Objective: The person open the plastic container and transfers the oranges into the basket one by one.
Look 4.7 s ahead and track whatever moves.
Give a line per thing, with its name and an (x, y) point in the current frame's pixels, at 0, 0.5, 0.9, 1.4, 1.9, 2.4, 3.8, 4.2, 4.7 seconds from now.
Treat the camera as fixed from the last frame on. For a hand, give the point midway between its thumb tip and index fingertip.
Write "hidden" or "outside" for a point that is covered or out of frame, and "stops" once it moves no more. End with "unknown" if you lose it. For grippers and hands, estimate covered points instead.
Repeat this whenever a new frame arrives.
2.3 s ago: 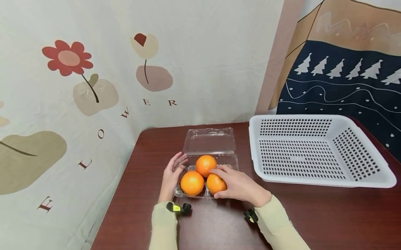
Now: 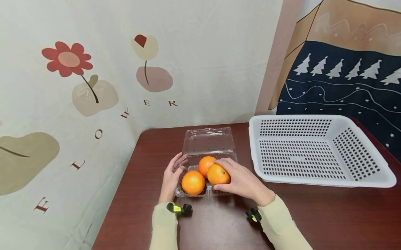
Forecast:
orange: (219, 176) (221, 175) (222, 176) (224, 176) (227, 171) (238, 161) (261, 147) (267, 143) (273, 143)
right hand: (208, 176) (210, 176) (210, 176) (212, 177) (216, 173) (227, 162) (251, 147) (257, 144) (261, 144)

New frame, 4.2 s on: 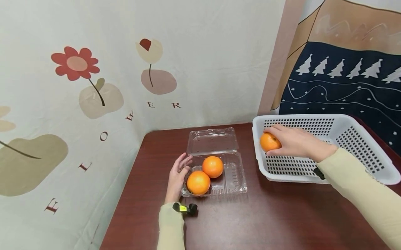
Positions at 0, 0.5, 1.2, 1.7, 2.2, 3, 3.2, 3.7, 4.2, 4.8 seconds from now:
orange: (271, 142) (277, 142) (289, 138) (300, 135) (308, 133) (315, 137) (316, 137) (317, 139) (319, 140) (321, 140)
right hand: (261, 144) (265, 143) (279, 139) (290, 134) (299, 129) (309, 133) (310, 133) (310, 135) (312, 136) (315, 136)

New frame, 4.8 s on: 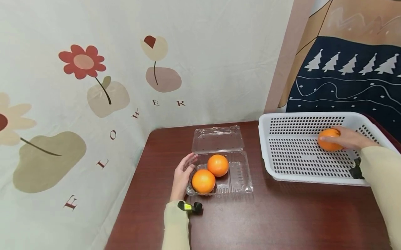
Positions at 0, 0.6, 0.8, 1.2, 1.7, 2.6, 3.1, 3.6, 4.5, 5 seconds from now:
right hand: (324, 135) (324, 134) (323, 133) (322, 132) (317, 129) (293, 127) (280, 132) (268, 137) (253, 146) (243, 153)

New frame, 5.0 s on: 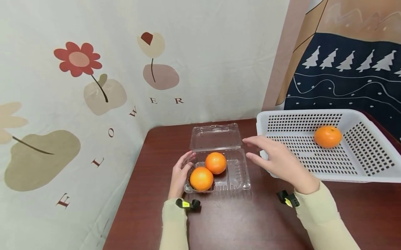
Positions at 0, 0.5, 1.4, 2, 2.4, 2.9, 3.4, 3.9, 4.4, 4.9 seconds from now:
right hand: (241, 150) (228, 159) (219, 163) (216, 161) (214, 162) (212, 166) (210, 168) stops

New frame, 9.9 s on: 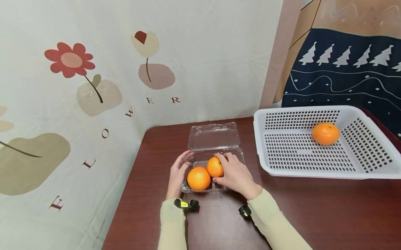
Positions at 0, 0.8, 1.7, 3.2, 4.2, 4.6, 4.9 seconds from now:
orange: (216, 167) (216, 164) (216, 161) (218, 157) (225, 151) (227, 149) (230, 147)
right hand: (209, 168) (208, 165) (208, 163) (209, 157) (217, 150) (219, 149) (222, 147)

